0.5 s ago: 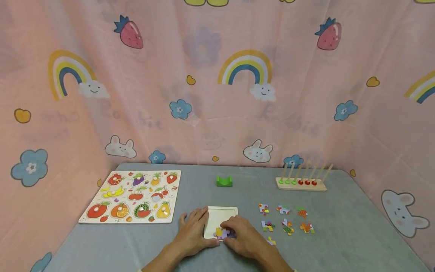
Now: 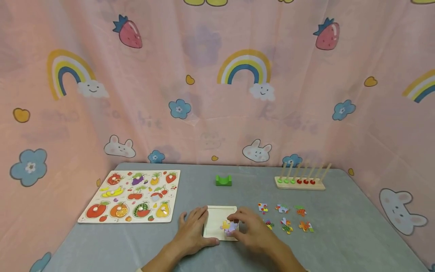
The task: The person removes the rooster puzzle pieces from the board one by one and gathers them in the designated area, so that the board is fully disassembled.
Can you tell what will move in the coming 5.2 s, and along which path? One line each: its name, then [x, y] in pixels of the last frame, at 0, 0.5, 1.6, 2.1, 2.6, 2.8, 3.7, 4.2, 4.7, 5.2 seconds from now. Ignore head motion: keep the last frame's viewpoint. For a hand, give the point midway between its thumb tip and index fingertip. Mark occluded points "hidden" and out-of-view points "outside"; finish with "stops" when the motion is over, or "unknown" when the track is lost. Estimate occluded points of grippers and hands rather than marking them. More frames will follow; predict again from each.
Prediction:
yellow and purple jigsaw piece: [228, 227] [242, 225] [284, 234] [292, 242] [292, 246] stops
right hand: [235, 226] [248, 225] [287, 232] [295, 241] [295, 244] [295, 236] [252, 216] [235, 218] [233, 224] [233, 229]

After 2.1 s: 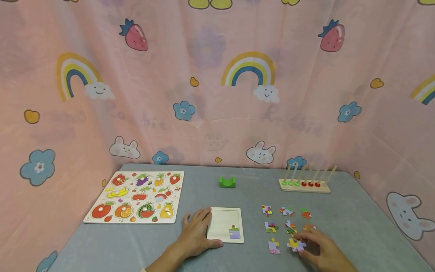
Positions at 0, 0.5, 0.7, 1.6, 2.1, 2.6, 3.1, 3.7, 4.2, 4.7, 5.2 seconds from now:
purple and green corner jigsaw piece: [235, 233] [235, 233] [235, 233] [235, 233] [235, 233] [235, 233] [235, 233] [234, 233] [239, 231] [255, 230] hidden
right hand: [300, 244] [300, 247] [300, 239] [256, 218] [239, 219] [236, 226] [237, 231] [239, 231] [244, 227] [258, 226] unknown

